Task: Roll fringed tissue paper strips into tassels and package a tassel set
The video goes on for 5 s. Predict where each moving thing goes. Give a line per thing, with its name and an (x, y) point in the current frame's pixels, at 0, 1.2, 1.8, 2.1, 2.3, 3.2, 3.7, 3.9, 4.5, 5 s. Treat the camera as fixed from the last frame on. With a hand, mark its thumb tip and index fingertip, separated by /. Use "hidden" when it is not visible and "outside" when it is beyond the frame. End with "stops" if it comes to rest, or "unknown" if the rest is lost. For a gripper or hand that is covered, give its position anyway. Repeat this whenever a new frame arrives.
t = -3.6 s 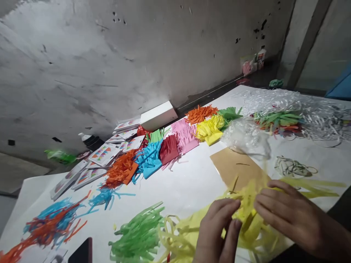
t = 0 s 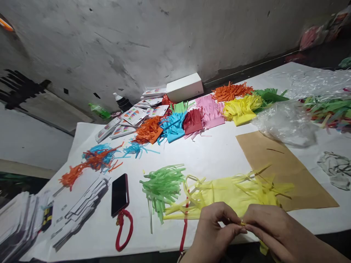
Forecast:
yellow tissue tassel: (261, 240) (239, 219) (156, 218) stops
yellow fringed tissue sheet: (230, 194) (230, 194) (229, 193) (226, 201) (227, 200) (224, 188) (227, 193) (226, 193) (226, 192) (226, 197)
left hand: (246, 228)/(240, 228) (189, 216)/(190, 223) (240, 234)/(241, 214) (203, 203)/(197, 187) (219, 219)/(211, 196) (211, 187)/(213, 192) (219, 200)/(226, 203) (214, 198)/(218, 203) (213, 189)/(214, 195) (222, 197)/(225, 201)
right hand: (247, 224)/(246, 235) (252, 215)/(243, 197) (246, 215)/(234, 210) (251, 220)/(238, 216) (251, 219)/(238, 214) (239, 196)/(229, 192) (238, 199)/(232, 202) (243, 193)/(239, 200) (236, 186)/(235, 187) (232, 195)/(227, 200)

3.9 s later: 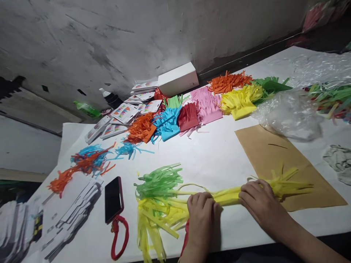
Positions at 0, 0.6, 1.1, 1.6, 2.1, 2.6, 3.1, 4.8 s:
yellow fringed tissue sheet: (226, 197) (226, 195) (227, 201) (234, 200) (232, 200) (235, 207) (238, 205) hidden
left hand: (213, 201)/(218, 206) (212, 190)/(213, 196) (222, 199)/(225, 204) (218, 198)/(222, 202) (223, 201)/(226, 199) (223, 206)/(227, 210) (222, 203)/(229, 205) (292, 123)/(295, 126)
right hand: (245, 195)/(240, 202) (237, 187)/(235, 188) (232, 198)/(228, 203) (252, 197)/(248, 200) (242, 199)/(238, 206) (255, 203)/(247, 209) (253, 202)/(246, 206) unknown

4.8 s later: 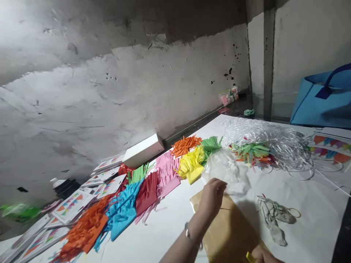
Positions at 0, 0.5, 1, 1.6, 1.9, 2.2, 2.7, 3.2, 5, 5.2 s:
left hand: (224, 187)/(228, 188) (228, 177)/(226, 174) outside outside outside outside outside outside outside unknown

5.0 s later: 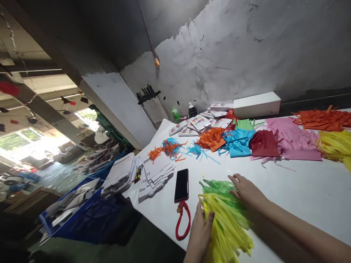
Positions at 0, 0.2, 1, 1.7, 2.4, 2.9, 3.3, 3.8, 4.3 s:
yellow tissue tassel: (219, 230) (212, 216) (198, 184) stops
yellow fringed tissue sheet: (229, 226) (219, 229) (201, 183) stops
green tissue tassels: (224, 191) (214, 190) (212, 187) stops
stack of pink fringed tissue: (296, 142) (296, 142) (295, 136) (302, 188) (314, 226) (316, 229) (315, 226) (315, 228) (313, 225)
right hand: (230, 195)/(226, 186) (212, 208)/(212, 202) (290, 148)/(289, 143) (298, 190)/(286, 184) (300, 225)/(289, 221) (308, 243)/(297, 243) (312, 240)/(311, 253) (308, 240)/(322, 249) (313, 241)/(322, 258)

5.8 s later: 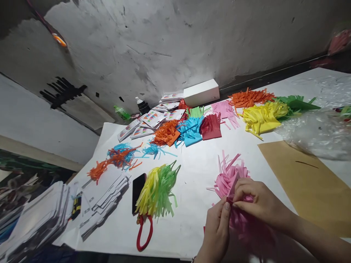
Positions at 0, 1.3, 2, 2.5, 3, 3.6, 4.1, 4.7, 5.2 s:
stack of pink fringed tissue: (233, 187) (231, 194) (232, 114) stops
pink fringed tissue sheet: hidden (265, 183) (268, 183) (270, 182) (269, 162) (244, 202) (249, 202) (248, 205) (250, 201)
left hand: (230, 201)/(241, 206) (211, 186)/(211, 188) (246, 126)/(241, 116) (251, 174)/(258, 166) (224, 167)/(230, 166) (280, 252)/(266, 204) (240, 202)/(236, 178) (219, 205)/(226, 185) (249, 215)/(257, 216)
right hand: (234, 201)/(237, 209) (276, 162)/(270, 166) unknown

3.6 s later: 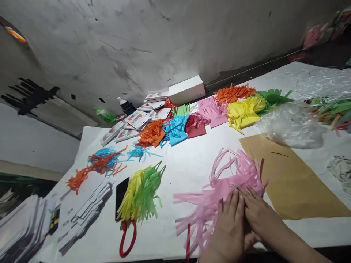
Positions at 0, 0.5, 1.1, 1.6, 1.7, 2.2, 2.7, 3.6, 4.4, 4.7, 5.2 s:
pink fringed tissue sheet: (225, 197) (229, 196) (228, 200) (229, 196) (229, 196) (232, 199) (229, 194) (235, 199) (232, 200) stops
left hand: (256, 241)/(243, 197) (221, 198)/(217, 174) (200, 203)/(208, 182) (227, 210)/(234, 210) (226, 210)/(233, 211) (219, 200)/(223, 207) (218, 186)/(218, 191) (228, 201)/(233, 200) (219, 203)/(224, 203) (216, 196)/(218, 200) (222, 200)/(225, 198)
right hand: (239, 209)/(230, 195) (248, 212)/(234, 196) (251, 211)/(237, 194) (240, 214)/(234, 199) (245, 215)/(234, 206) (245, 193)/(245, 201) (244, 190)/(234, 187) (273, 173)/(272, 162) (244, 191)/(244, 198) (240, 184)/(242, 190) (234, 194)/(236, 200)

